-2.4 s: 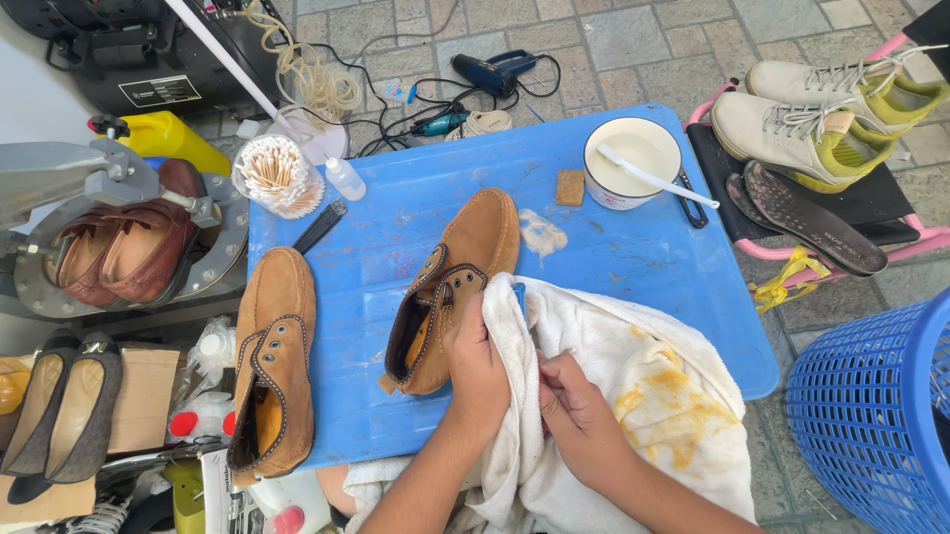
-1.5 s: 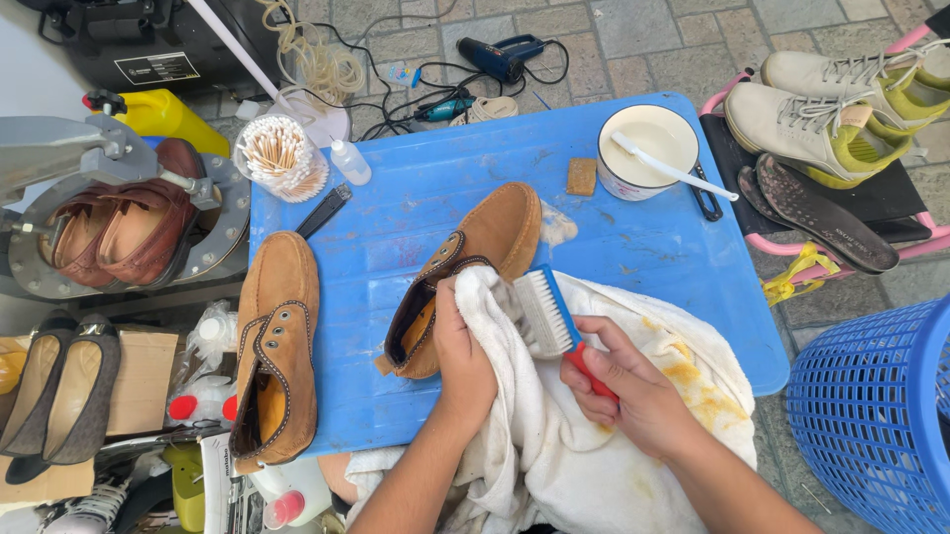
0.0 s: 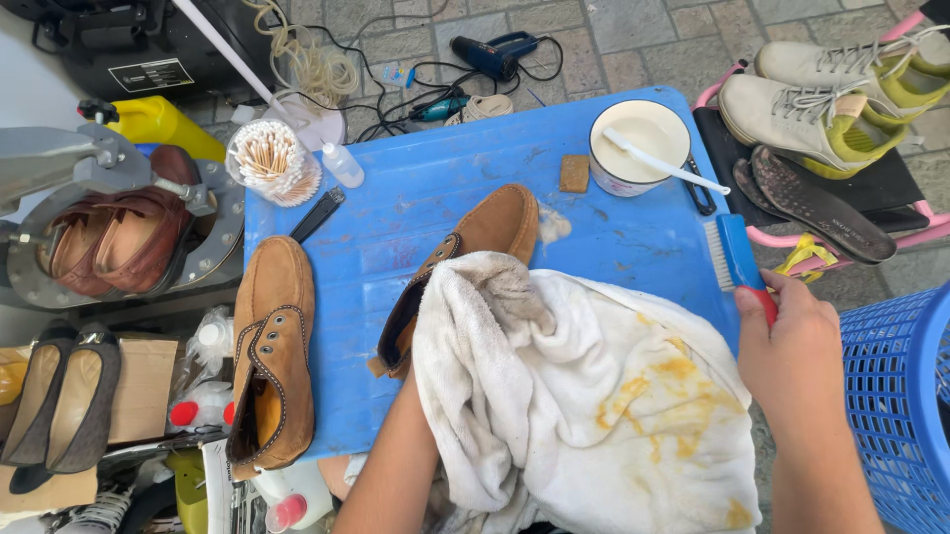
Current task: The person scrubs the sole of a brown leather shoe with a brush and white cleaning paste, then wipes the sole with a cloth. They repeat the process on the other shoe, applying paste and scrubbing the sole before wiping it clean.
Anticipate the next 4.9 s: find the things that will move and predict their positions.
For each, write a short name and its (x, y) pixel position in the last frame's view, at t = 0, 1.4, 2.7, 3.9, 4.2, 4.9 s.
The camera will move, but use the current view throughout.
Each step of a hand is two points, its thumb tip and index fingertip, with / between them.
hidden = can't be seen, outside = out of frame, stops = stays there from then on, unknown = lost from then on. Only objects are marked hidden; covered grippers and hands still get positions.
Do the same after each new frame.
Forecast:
brown leather shoe: (460, 260) (411, 266) (404, 269) stops
stained white towel: (582, 398) (615, 360) (630, 365) (638, 375) stops
blue and red scrub brush: (745, 279) (749, 249) stops
small tan block: (574, 174) (574, 174) (574, 174) (548, 173) (552, 170) (543, 175)
left hand: (516, 291)/(516, 280) (349, 270)/(346, 268) (469, 269)/(467, 255) (548, 191)/(532, 165) (558, 185)/(540, 160) (546, 198)/(520, 172)
right hand: (742, 295)/(763, 275) (559, 182)/(567, 164) (550, 260)/(579, 209) (573, 272)/(588, 212) (575, 302)/(634, 251) (534, 339)/(520, 299)

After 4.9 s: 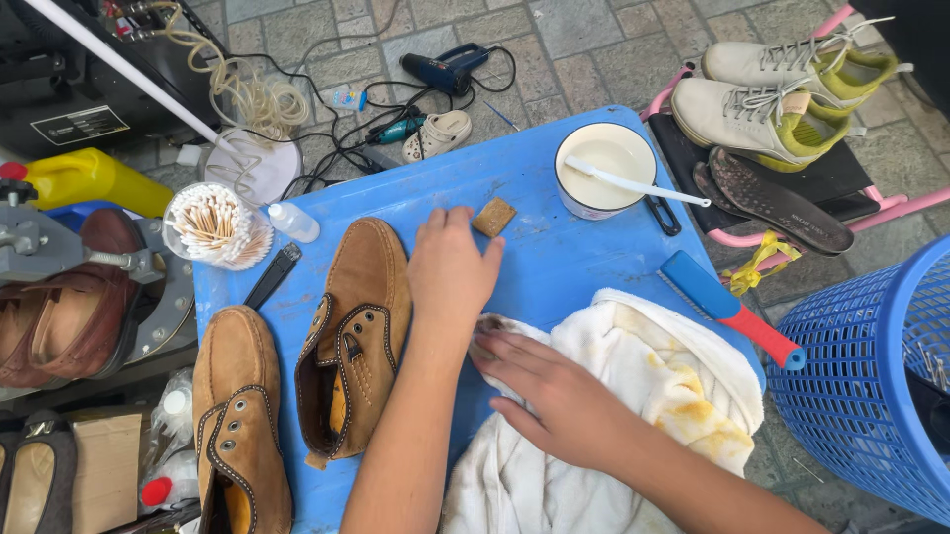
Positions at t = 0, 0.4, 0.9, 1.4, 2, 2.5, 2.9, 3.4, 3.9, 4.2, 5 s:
brown leather shoe: (353, 334) (353, 334) (353, 334) (346, 323) (425, 326) (437, 321) (438, 313) (438, 325) (425, 294) stops
stained white towel: (612, 423) (601, 424) (601, 424) (601, 424) (588, 452) (579, 463) (584, 448) (595, 428) stops
blue and red scrub brush: (729, 307) (729, 307) (729, 307) (729, 307) (729, 307) (729, 307) (729, 307) (717, 316) (679, 296) (640, 210) (595, 165)
small tan block: (493, 217) (488, 204) (478, 186) stops
white enamel pot of paste: (606, 169) (606, 169) (578, 164) (574, 173) stops
left hand: (498, 241)/(469, 215) (487, 226)/(467, 204) (465, 224)/(451, 237) (386, 405)/(307, 330) (333, 326)/(346, 314) (378, 340)/(373, 293) (360, 331)/(354, 312) (425, 406)/(363, 338) (414, 364)/(354, 307) (412, 363)/(354, 309) (403, 372)/(339, 326)
right hand: (498, 404)/(479, 362) (597, 244)/(634, 96) (583, 231)/(591, 93) (652, 305)/(677, 273) (531, 445)/(539, 409) (559, 475)/(533, 416) (597, 361)/(598, 333) (706, 335)/(730, 295) (690, 273)/(693, 260) (638, 239)/(642, 190) (615, 200)/(589, 154)

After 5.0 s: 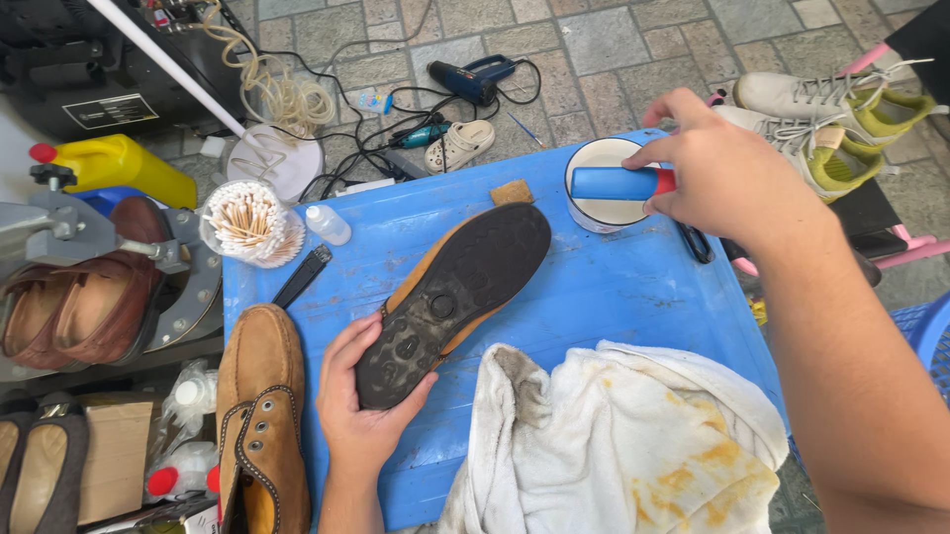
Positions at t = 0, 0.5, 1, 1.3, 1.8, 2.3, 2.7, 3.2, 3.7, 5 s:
blue and red scrub brush: (647, 182) (652, 187) (656, 184) (660, 183) (675, 189) (475, 312) (477, 330) (472, 315) (480, 311) (513, 308)
left hand: (433, 377)/(375, 327) (410, 388)/(335, 347) (414, 377)/(350, 339) (429, 373)/(380, 325) (428, 370)/(371, 315) (429, 368)/(370, 313) (428, 365)/(370, 310) (435, 367)/(375, 313) (440, 369)/(376, 313) (433, 356)/(371, 305)
right hand: (655, 218)/(632, 171) (655, 213)/(639, 172) (661, 210)/(644, 171) (660, 209)/(646, 169) (664, 213)/(674, 164) (473, 338)/(469, 287) (474, 344)/(476, 298) (471, 335)/(473, 287) (475, 334)/(477, 291) (501, 337)/(510, 297)

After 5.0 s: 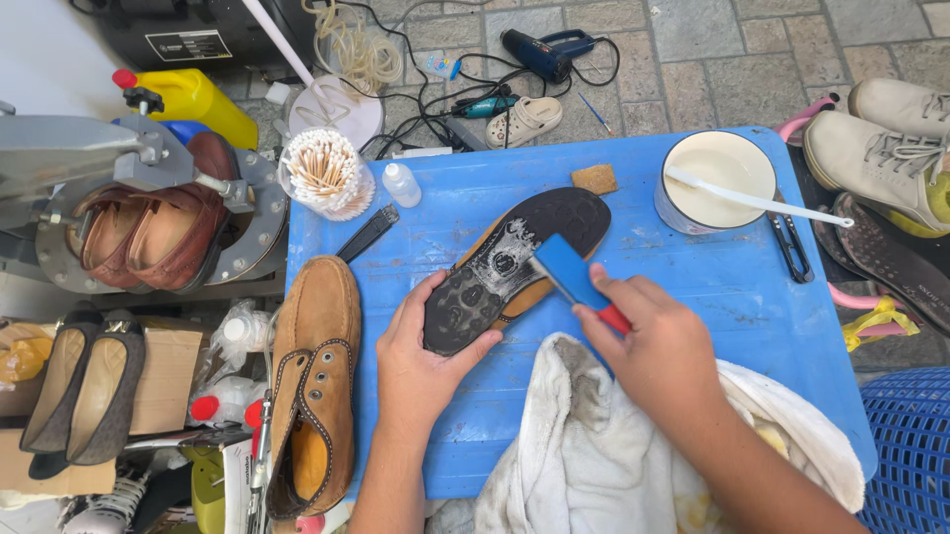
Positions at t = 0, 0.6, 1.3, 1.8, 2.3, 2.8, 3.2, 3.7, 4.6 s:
blue and red scrub brush: (592, 295) (578, 306) (528, 290) (555, 253) (551, 275) (541, 274) (530, 302) (548, 271) (558, 261)
left hand: (498, 334)/(440, 273) (494, 333)/(437, 276) (491, 331)/(437, 254) (502, 324)/(446, 258) (504, 327)/(448, 258) (502, 328)/(451, 264) (505, 330)/(456, 267) stops
right hand: (571, 324)/(585, 284) (559, 332)/(573, 290) (531, 309)/(529, 267) (547, 275)/(550, 235) (541, 293)/(542, 255) (537, 292)/(540, 253) (530, 315)/(530, 273) (541, 291)/(544, 250) (551, 278)/(555, 240)

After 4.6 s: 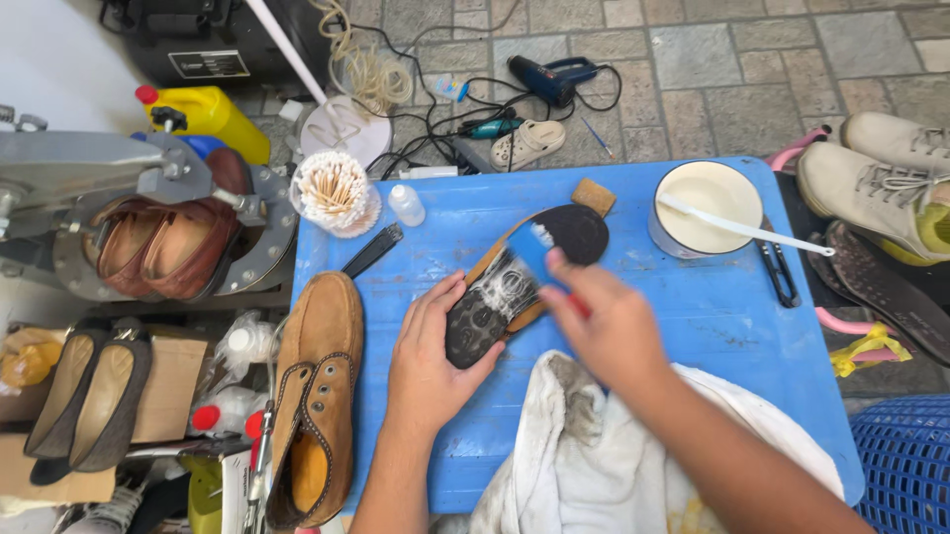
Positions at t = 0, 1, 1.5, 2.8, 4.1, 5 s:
blue and red scrub brush: (554, 279) (529, 311) (573, 266) (564, 281) (571, 266) (552, 285)
right hand: (547, 295)/(552, 259) (527, 319)/(530, 281) (552, 294)/(562, 257) (546, 297)/(557, 263) (555, 283)/(564, 250) (541, 306)/(546, 271)

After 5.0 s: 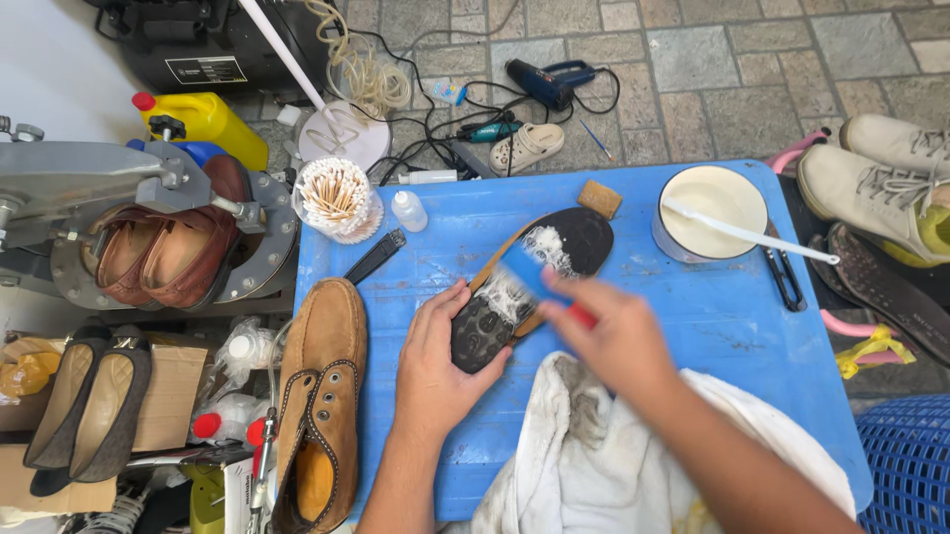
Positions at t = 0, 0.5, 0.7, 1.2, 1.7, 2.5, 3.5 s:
blue and red scrub brush: (555, 295) (542, 305) (580, 271) (532, 328) (565, 284) (542, 302) (539, 324)
right hand: (544, 316)/(549, 281) (538, 317)/(545, 279) (556, 293)/(565, 257) (524, 338)/(529, 299) (548, 307)/(558, 272) (532, 319)/(539, 279) (529, 336)/(533, 291)

